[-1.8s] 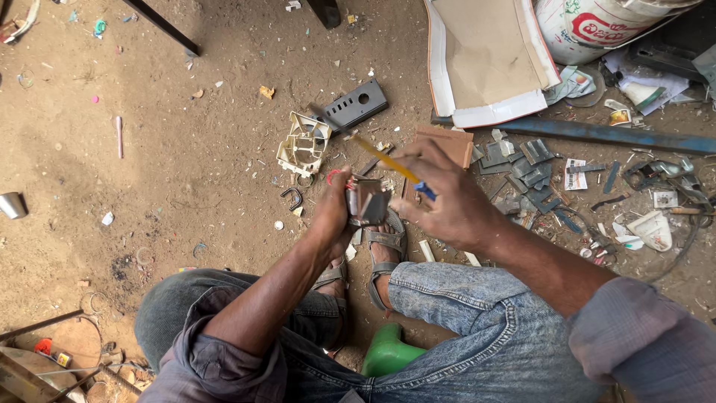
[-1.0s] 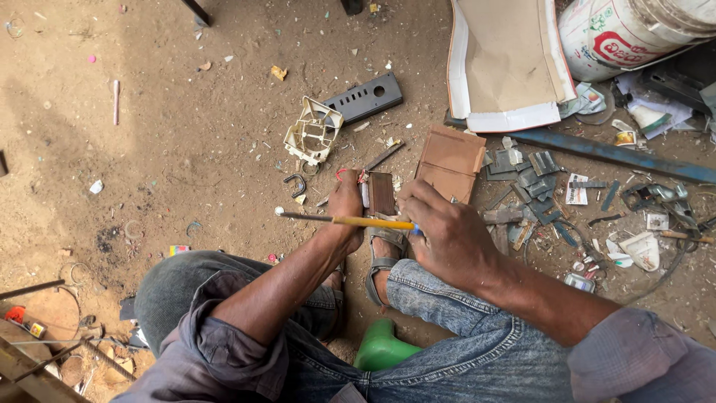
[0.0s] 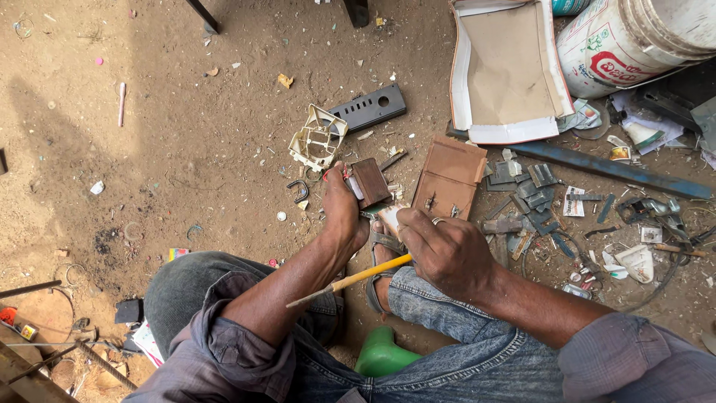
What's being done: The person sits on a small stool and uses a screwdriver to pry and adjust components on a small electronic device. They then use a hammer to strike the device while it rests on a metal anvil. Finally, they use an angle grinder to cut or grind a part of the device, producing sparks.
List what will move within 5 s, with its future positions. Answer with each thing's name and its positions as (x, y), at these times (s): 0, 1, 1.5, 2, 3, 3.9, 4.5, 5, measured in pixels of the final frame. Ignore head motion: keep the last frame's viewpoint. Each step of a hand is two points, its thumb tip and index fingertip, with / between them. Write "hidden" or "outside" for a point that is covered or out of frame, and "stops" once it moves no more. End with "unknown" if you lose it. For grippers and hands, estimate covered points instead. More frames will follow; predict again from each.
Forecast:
yellow screwdriver with blue handle: (364, 275) (444, 164) (389, 224) (425, 160) (469, 138) (447, 172) (394, 234) (422, 219)
small brown transformer with red wires: (367, 182) (379, 173) (356, 161) (396, 187) (440, 174) (431, 198) (386, 213) (331, 173)
green metal bracket: hidden hidden hidden hidden (295, 186) (241, 207) stops
left hand: (337, 164)/(362, 170) (384, 168)/(384, 165) (362, 154)/(358, 148) (381, 168)/(399, 195) (414, 188)/(411, 166) (409, 224)/(404, 173) (358, 159)/(402, 184) (280, 132)/(340, 138)
right hand: (413, 237)/(409, 228) (447, 189)/(457, 184) (420, 219)/(413, 211) (408, 218)/(419, 177) (438, 207)/(444, 149) (432, 232)/(434, 165) (421, 253)/(408, 190) (495, 271)/(454, 231)

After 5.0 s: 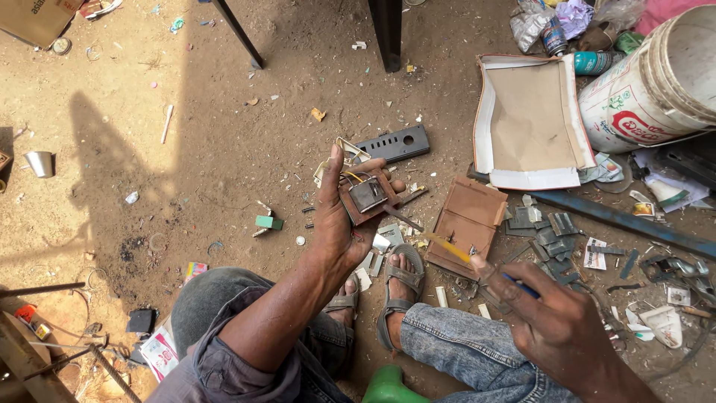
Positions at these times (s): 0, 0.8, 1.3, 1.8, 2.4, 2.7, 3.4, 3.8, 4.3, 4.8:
yellow screwdriver with blue handle: (450, 249) (441, 254) (493, 229) (450, 229) (447, 258) (480, 232) (462, 258) (438, 254) (441, 264) (429, 262)
small brown transformer with red wires: (368, 196) (386, 213) (400, 237) (428, 250) (372, 200) (414, 240) (382, 212) (358, 202) (364, 207) (365, 207)
left hand: (328, 154)/(380, 165) (353, 176)/(393, 184) (355, 191)/(412, 208) (395, 226)/(420, 211) (354, 167)/(383, 172) (403, 200)/(431, 212) (361, 171)/(394, 178) (331, 160)/(367, 163) (343, 169)/(373, 173) (337, 169)/(372, 170)
right hand: (520, 309)/(482, 263) (476, 311)/(452, 263) (496, 272)/(503, 245) (442, 275)/(457, 249) (449, 290)/(455, 271) (452, 272)/(465, 246) (488, 299)/(476, 257) (490, 306)/(469, 263) (487, 315)/(465, 266) (465, 318)/(451, 271)

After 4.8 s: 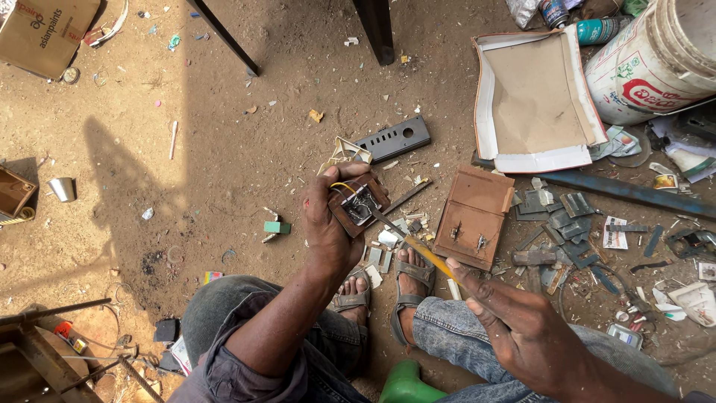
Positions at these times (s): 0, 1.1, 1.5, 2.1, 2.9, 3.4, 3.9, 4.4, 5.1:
yellow screwdriver with blue handle: (431, 256) (435, 247) (450, 245) (460, 247) (441, 253) (394, 336) (453, 236) (425, 244) (429, 241)
small brown transformer with red wires: (359, 206) (378, 208) (387, 217) (406, 229) (424, 251) (385, 207) (417, 249) (428, 258) (425, 246)
left hand: (328, 171)/(364, 168) (337, 175)/(365, 151) (347, 181)/(385, 172) (374, 189)/(411, 202) (403, 206)/(431, 219) (345, 171)/(369, 183) (390, 200)/(422, 214) (401, 207)/(431, 227) (380, 202)/(424, 222)
right hand: (470, 312)/(453, 264) (463, 288)/(451, 257) (464, 275)/(470, 257) (470, 267)/(458, 238) (443, 266)/(446, 244) (412, 332)/(414, 323) (437, 268)/(458, 245) (446, 265)/(456, 243) (436, 290)/(444, 218)

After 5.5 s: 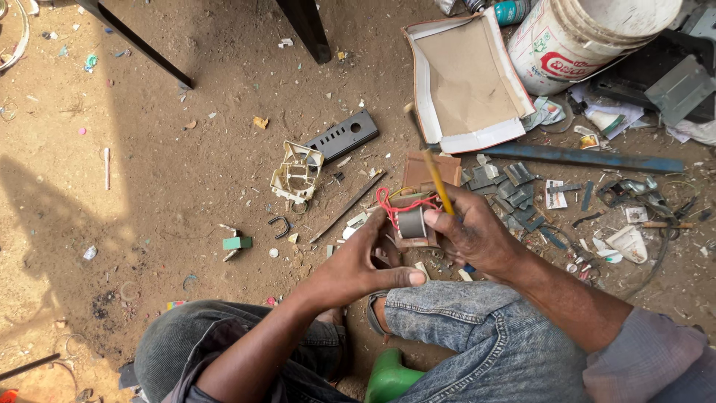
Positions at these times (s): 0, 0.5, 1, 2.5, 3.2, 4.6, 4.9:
yellow screwdriver with blue handle: (434, 174) (402, 210) (408, 223) (398, 246) (389, 239) (400, 244) (392, 244)
small brown transformer with red wires: (412, 222) (383, 224) (309, 202) (313, 206) (316, 200) (312, 207) (314, 208)
left hand: (422, 281)/(404, 220) (335, 209)/(376, 192) (272, 169)/(323, 169) (287, 180)/(320, 173) (272, 185)/(327, 179) (278, 181)/(319, 168) (273, 187)/(318, 171)
right hand: (431, 218)/(410, 207) (413, 240)/(398, 226) (468, 262)/(438, 227) (475, 293)/(432, 258) (440, 291)/(413, 250) (455, 291)/(433, 256) (439, 297)/(418, 256)

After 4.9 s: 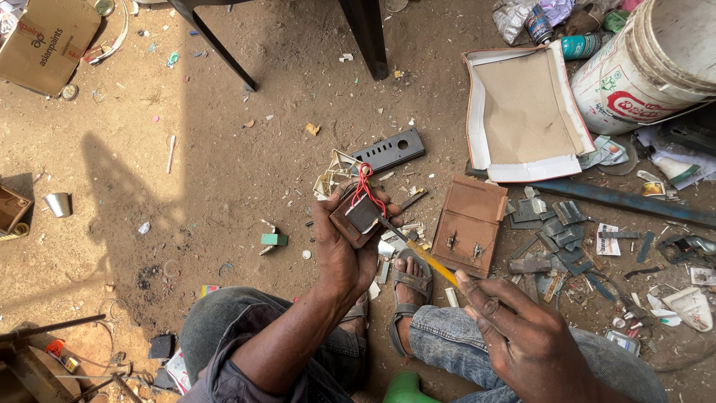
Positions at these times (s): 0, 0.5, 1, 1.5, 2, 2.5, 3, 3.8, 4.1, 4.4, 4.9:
yellow screwdriver with blue handle: (432, 262) (437, 267) (425, 258) (423, 259) (499, 209) (466, 234) (615, 201) (460, 202) (461, 200) (460, 205) (466, 213)
small brown transformer with red wires: (359, 217) (365, 217) (367, 207) (375, 205) (418, 229) (426, 236) (398, 212) (426, 246) (424, 248) (424, 249) (423, 259)
left hand: (324, 192)/(367, 181) (328, 196)/(372, 184) (329, 188)/(378, 183) (343, 187)/(389, 183) (391, 202)/(420, 199) (410, 221)/(430, 207) (372, 187)/(397, 189) (404, 216)/(425, 214) (407, 214)/(430, 210) (410, 224)/(428, 214) (417, 246)/(405, 234)
right hand: (475, 324)/(458, 278) (460, 312)/(449, 272) (442, 302)/(432, 264) (430, 292)/(424, 292) (448, 262)/(462, 216) (449, 264)/(452, 251) (527, 224)/(525, 223) (439, 277)/(450, 231) (453, 258)/(450, 230) (453, 250)/(455, 237) (463, 263)/(463, 252)

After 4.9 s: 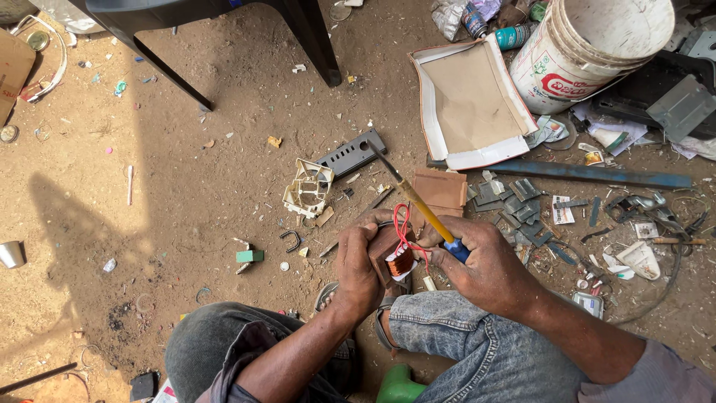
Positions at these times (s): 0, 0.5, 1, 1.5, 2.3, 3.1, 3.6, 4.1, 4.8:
yellow screwdriver with blue handle: (422, 207) (400, 217) (403, 218) (479, 158) (476, 260) (471, 230) stops
small brown transformer with red wires: (392, 256) (390, 258) (391, 256) (402, 263) (338, 249) (386, 261) (415, 259) (430, 259) (434, 258)
brown plastic casing: (440, 195) (440, 195) (440, 195) (440, 195) (444, 215) (394, 111) stops
left hand: (387, 245)/(373, 235) (376, 239)/(378, 231) (368, 227)/(390, 221) (379, 228)/(408, 236) (322, 219)/(342, 229) (371, 235)/(388, 243) (404, 260)/(408, 246) (418, 263)/(410, 254) (385, 240)/(388, 243)
right hand: (426, 254)/(426, 244) (413, 254)/(421, 241) (418, 248)/(425, 241) (454, 212)/(464, 216) (462, 246)/(463, 245) (461, 245)/(473, 232) (415, 261)/(416, 236) (430, 261)/(423, 239) (448, 260)/(434, 234)

